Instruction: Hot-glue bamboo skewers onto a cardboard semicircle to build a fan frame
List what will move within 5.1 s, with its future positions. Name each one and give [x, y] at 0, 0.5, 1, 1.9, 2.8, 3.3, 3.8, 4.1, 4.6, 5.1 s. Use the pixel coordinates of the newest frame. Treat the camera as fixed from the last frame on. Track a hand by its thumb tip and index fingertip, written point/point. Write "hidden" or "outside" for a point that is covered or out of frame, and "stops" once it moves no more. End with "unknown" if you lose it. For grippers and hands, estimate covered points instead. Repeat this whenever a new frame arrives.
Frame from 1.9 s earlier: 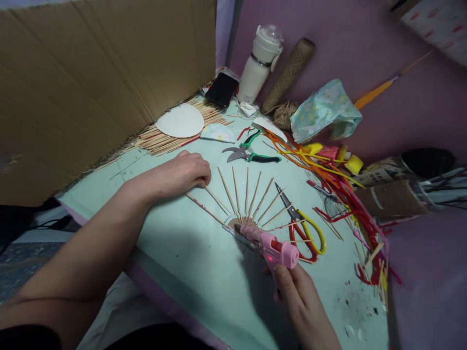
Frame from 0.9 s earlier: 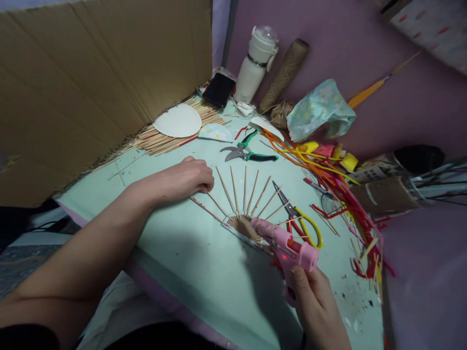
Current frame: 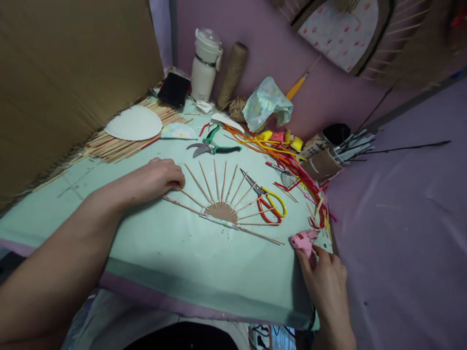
left hand: [179, 184]/[177, 192] [182, 185]/[177, 193] [181, 185]/[178, 194] [183, 186]/[179, 195] [182, 186]/[178, 196] [173, 175]/[174, 182] [175, 182]/[187, 187] [187, 209]/[197, 199] [199, 221]/[195, 200] [200, 224]/[195, 202]
right hand: [300, 246]/[311, 245] [225, 224]/[218, 216] [216, 228]/[210, 221] [215, 227]/[211, 217] [214, 224]/[209, 212] stops

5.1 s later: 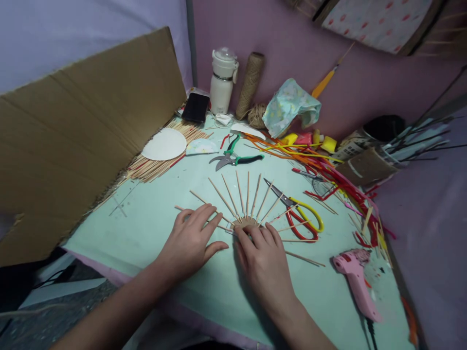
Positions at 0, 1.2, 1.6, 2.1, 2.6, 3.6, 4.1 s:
left hand: [227, 240]/[221, 216] [229, 243]/[228, 224] stops

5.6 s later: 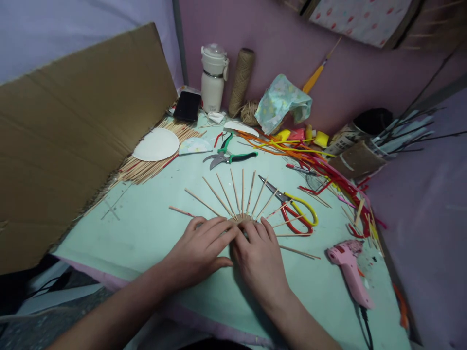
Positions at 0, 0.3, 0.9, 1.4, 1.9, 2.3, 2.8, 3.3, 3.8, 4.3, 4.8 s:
left hand: [235, 260]/[237, 231] [236, 264]/[240, 237] [234, 263]/[240, 235] [232, 261]/[240, 235] [232, 262]/[240, 235] [228, 244]/[228, 220] [226, 237]/[224, 219] unknown
right hand: [235, 238]/[229, 229] [235, 239]/[228, 229] [235, 238]/[228, 229] [235, 238]/[228, 227] [235, 238]/[228, 227] [233, 238]/[228, 222] [233, 237]/[228, 223] [235, 237]/[228, 222] [241, 236]/[239, 219] [259, 253]/[263, 261] [261, 262]/[260, 271]

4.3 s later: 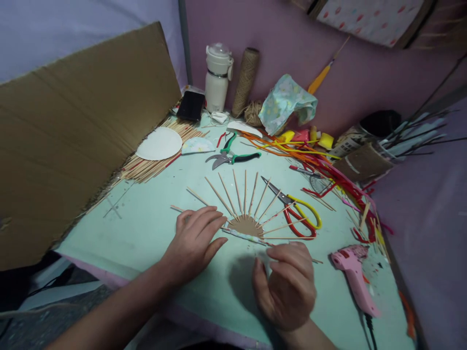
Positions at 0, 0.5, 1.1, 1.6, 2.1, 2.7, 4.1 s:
left hand: [223, 233]/[226, 220] [221, 236]/[228, 235] [204, 227]/[223, 212] [205, 228]/[224, 214] [205, 228]/[226, 218] [221, 229]/[232, 219] [226, 228]/[235, 216]
right hand: [261, 256]/[266, 265] [264, 266]/[263, 275] [245, 234]/[235, 232] [244, 237]/[231, 230] [244, 238]/[230, 232] [241, 235]/[230, 231] [238, 235]/[230, 230]

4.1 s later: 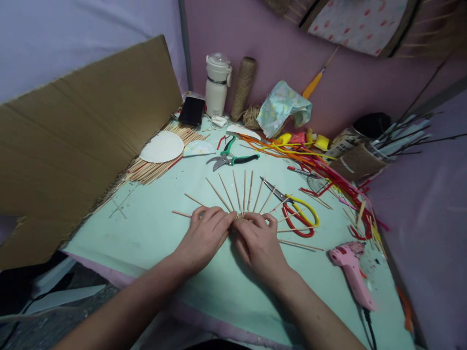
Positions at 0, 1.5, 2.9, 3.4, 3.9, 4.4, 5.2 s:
left hand: [228, 227]/[235, 215] [227, 224]/[235, 212] [227, 224]/[236, 212] [227, 223]/[235, 212] [228, 223]/[235, 212] [228, 225]/[235, 212] [225, 198]/[228, 206]
right hand: [239, 232]/[232, 228] [239, 232]/[232, 230] [240, 230]/[232, 229] [241, 231]/[232, 228] [241, 231]/[233, 228] [256, 233]/[256, 227] [334, 255]/[338, 256]

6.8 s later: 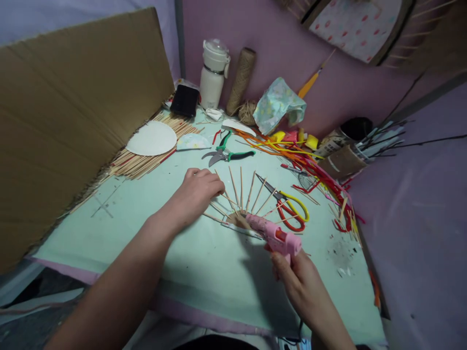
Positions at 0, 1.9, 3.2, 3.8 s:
pink hot glue gun: [277, 236] [306, 249] [330, 252] [330, 252]
left hand: [219, 189]/[219, 197] [221, 191]/[219, 201] [225, 200]/[221, 206] [226, 202]/[221, 206]
right hand: [267, 245]/[260, 250] [293, 255]/[279, 251] [241, 230]/[235, 218] [238, 233]/[235, 219]

